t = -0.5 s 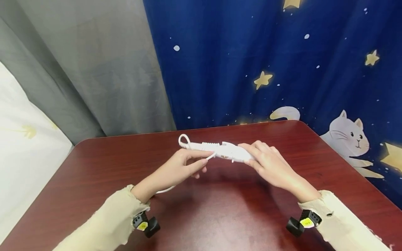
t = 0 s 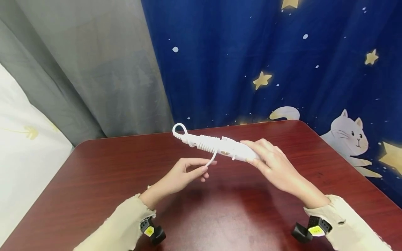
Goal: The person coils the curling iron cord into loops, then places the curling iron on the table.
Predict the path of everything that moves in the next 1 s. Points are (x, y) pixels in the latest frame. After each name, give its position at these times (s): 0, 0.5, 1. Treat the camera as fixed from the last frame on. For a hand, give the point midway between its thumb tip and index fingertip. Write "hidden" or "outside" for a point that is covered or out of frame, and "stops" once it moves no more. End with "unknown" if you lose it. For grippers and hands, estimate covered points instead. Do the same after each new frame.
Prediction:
white curling iron with cord: (221, 146) (234, 135) (236, 135)
left hand: (208, 167) (190, 175) (181, 164)
right hand: (241, 152) (253, 148) (257, 144)

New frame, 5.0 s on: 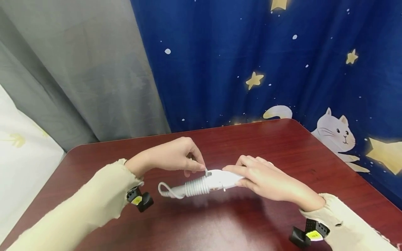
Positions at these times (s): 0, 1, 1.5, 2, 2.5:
white curling iron with cord: (210, 183) (216, 147) (210, 158) (208, 167) (205, 171)
left hand: (200, 171) (207, 166) (199, 169) (193, 186) (189, 188)
right hand: (226, 179) (231, 152) (223, 160) (221, 167) (218, 170)

